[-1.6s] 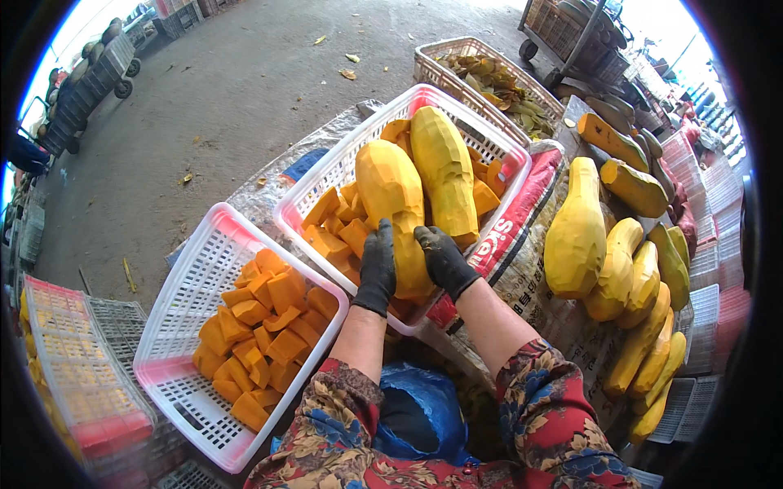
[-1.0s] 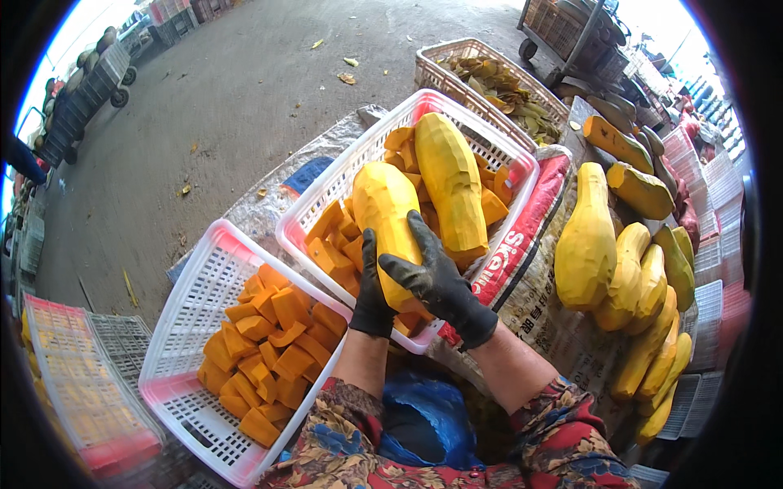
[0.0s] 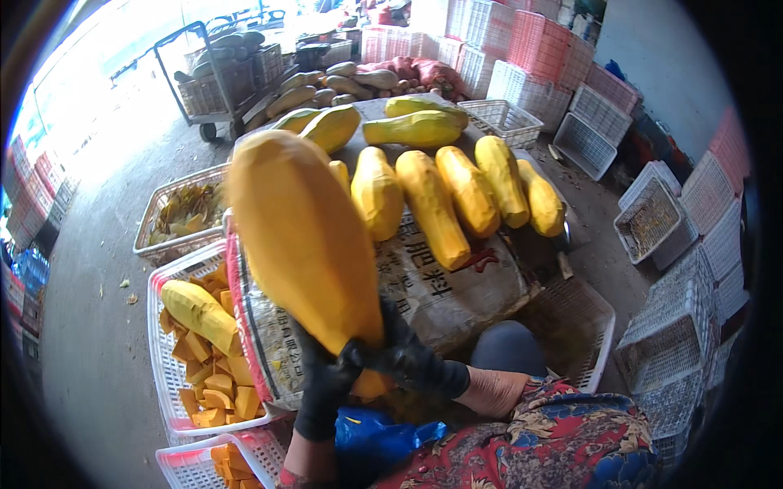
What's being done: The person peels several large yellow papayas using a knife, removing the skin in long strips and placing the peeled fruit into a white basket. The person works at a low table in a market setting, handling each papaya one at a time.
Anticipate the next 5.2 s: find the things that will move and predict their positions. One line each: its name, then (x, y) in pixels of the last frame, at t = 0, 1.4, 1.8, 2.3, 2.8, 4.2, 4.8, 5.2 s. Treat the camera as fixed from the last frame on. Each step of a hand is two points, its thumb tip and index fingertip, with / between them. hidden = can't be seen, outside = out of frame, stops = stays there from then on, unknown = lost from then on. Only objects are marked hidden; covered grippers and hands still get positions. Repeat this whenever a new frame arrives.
large orange-yellow peeled papaya: (312, 254) (455, 266) (452, 267) (444, 261) (457, 271) stops
large greenish-yellow peeled papaya: (202, 315) (202, 315) (202, 315) (202, 315) (202, 315) (177, 304) (355, 277) (382, 355)
left hand: (357, 340)/(296, 301) (508, 334)/(479, 298) (496, 318)/(485, 292) (473, 309)/(472, 294) (230, 342)/(215, 323) (185, 332)/(197, 311) (360, 355)/(299, 294) (382, 389)/(354, 343)
right hand: (353, 353)/(361, 288) (498, 266)/(470, 277) (485, 274)/(491, 249) (470, 292)/(490, 244) (296, 313)/(286, 291) (204, 348)/(201, 291) (415, 309)/(376, 312) (391, 397)/(372, 395)

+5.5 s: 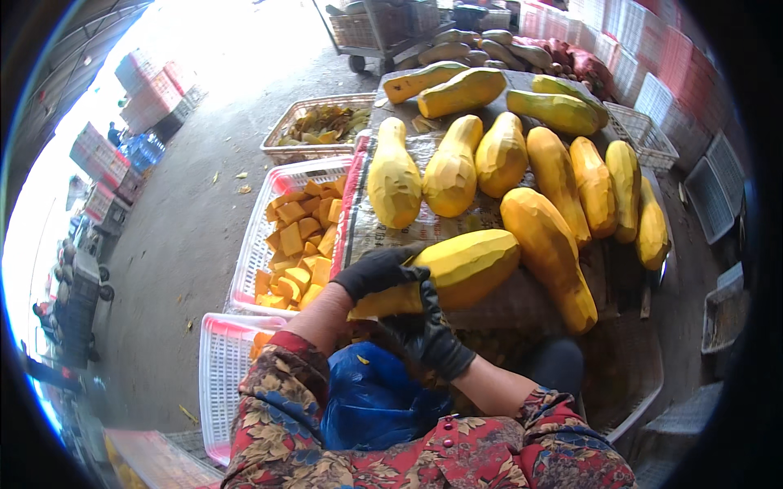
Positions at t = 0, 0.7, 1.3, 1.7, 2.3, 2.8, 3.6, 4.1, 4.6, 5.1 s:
large greenish-yellow peeled papaya: (443, 273) (437, 253) (431, 249) stops
short green papaya piece: hidden hidden hidden hidden hidden hidden (605, 387) (597, 390) (588, 390) (589, 373)
left hand: (424, 273)/(425, 244) (428, 255)/(411, 229) (428, 311)/(437, 290) (476, 313)/(485, 285) (534, 318)/(536, 320) (428, 338)/(433, 325) (449, 378)/(454, 364) (452, 379)/(455, 364) (572, 329)/(566, 310) (617, 346)/(614, 340)
right hand: (412, 301)/(391, 286) (509, 307)/(495, 293) (423, 326)/(416, 295) (416, 332)/(408, 313) (562, 328)/(553, 321) (637, 390)/(633, 386) (601, 389)/(600, 385) (553, 397)/(567, 382) (600, 401)/(599, 387) (610, 390)/(608, 377)

